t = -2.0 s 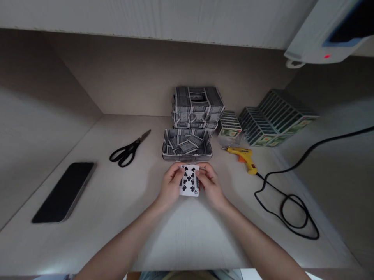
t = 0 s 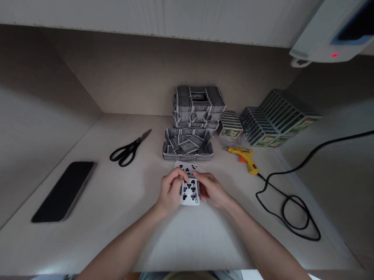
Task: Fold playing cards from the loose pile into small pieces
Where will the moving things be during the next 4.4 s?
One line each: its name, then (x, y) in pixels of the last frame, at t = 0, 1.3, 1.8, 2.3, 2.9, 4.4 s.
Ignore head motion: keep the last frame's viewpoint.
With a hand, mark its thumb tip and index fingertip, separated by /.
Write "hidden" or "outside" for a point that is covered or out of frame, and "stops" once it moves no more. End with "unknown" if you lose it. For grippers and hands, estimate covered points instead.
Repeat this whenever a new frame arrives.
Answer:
nine of clubs playing cards: (190, 191) (186, 182) (186, 183) (187, 184) (188, 183) (187, 176)
left hand: (182, 178)/(186, 185) (184, 167)/(184, 175) (187, 170)/(188, 175) (184, 170)/(190, 175) (188, 170)/(189, 177) (191, 161)/(184, 170)
right hand: (193, 172)/(194, 188) (190, 179)/(187, 188) (191, 176)/(188, 187) (192, 175)/(190, 189) (190, 173)/(190, 186) (192, 165)/(193, 171)

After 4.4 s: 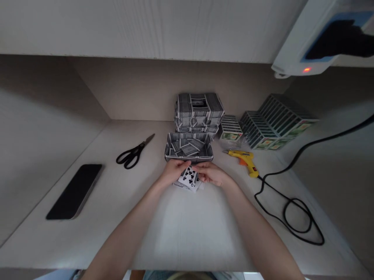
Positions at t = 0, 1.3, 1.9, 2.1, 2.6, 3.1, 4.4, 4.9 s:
nine of clubs playing cards: (188, 177) (188, 179) (193, 164) (199, 159) (197, 158) (195, 163) (192, 157) (196, 155)
gray patterned card tray: (189, 147) (170, 154) (153, 152) stops
left hand: (192, 163)/(185, 172) (177, 174)/(174, 175) (179, 168)/(180, 160) (195, 176)/(186, 163) (191, 155)/(189, 160) (192, 152)/(189, 161) (191, 148)/(188, 154) (197, 155)/(192, 159)
right hand: (192, 167)/(194, 173) (193, 170)/(193, 177) (201, 158)/(199, 165) (207, 154)/(204, 159) (203, 151)/(202, 156) (197, 153)/(198, 160) (198, 150)/(198, 152) (202, 150)/(199, 145)

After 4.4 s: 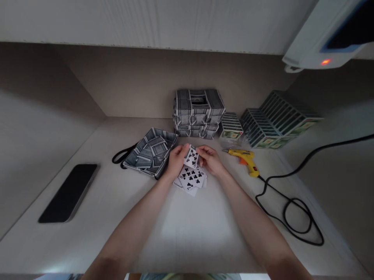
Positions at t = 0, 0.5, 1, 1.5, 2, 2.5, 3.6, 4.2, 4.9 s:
left hand: (190, 148)/(187, 154) (196, 154)/(191, 158) (195, 152)/(195, 154) (188, 148)/(191, 149) (185, 150)/(188, 151) (185, 151)/(188, 151) (186, 152)/(190, 154) (189, 155)/(192, 157) (190, 147)/(189, 155)
right hand: (197, 150)/(197, 152) (201, 150)/(199, 144) (201, 150)/(199, 149) (196, 155)/(197, 148) (197, 152)/(197, 151) (196, 153)/(196, 151) (200, 151)/(195, 152) (195, 153)/(192, 165) (195, 151)/(190, 158)

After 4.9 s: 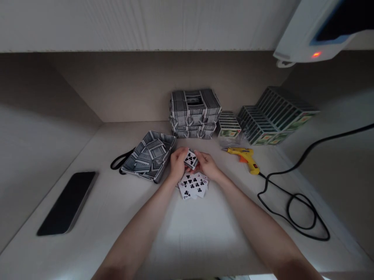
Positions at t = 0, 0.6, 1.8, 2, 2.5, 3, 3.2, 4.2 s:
right hand: (194, 152)/(190, 159) (193, 154)/(192, 161) (193, 156)/(188, 159) (193, 156)/(189, 159) (192, 156)/(189, 159) (192, 158)/(190, 159) (192, 160)/(190, 161) (188, 158)/(189, 157)

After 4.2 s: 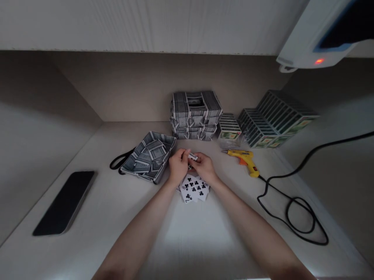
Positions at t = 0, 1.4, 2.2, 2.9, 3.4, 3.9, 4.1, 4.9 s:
nine of clubs playing cards: (192, 159) (194, 160) (201, 153) (203, 153) (202, 155) stops
left hand: (188, 151)/(188, 157) (191, 155)/(198, 149) (184, 149)/(185, 148) (201, 159)/(196, 156) (199, 165)/(199, 164) (195, 164)/(195, 162) (195, 165)/(195, 162) (198, 166)/(196, 164)
right hand: (188, 159)/(189, 158) (196, 154)/(194, 154) (213, 146)/(200, 148) (210, 147)/(204, 146) (207, 148)/(203, 147) (201, 150)/(199, 147) stops

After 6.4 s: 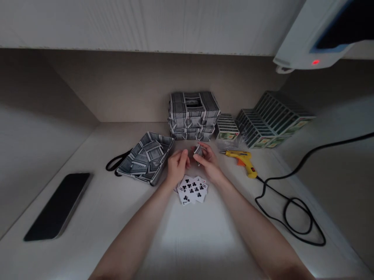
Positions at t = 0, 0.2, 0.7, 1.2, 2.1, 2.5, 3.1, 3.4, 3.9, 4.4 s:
nine of clubs playing cards: (199, 153) (196, 155) (189, 150) (196, 152) (195, 155) (194, 155) (195, 156) (195, 156) (197, 156) (194, 152)
left hand: (187, 153)/(189, 163) (191, 151)/(193, 156) (192, 154)/(187, 156) (196, 162)/(190, 146) (189, 162)/(196, 148) (188, 162)/(196, 149) (187, 163)/(196, 150) (188, 163)/(197, 150) (189, 164)/(199, 151) (189, 162)/(194, 148)
right hand: (196, 156)/(199, 143) (193, 160)/(195, 147) (191, 160)/(196, 146) (200, 160)/(195, 149) (198, 153)/(197, 149) (196, 153)/(196, 154) (196, 154)/(196, 156) (196, 154)/(196, 156) (197, 153)/(198, 158) (194, 157)/(194, 154)

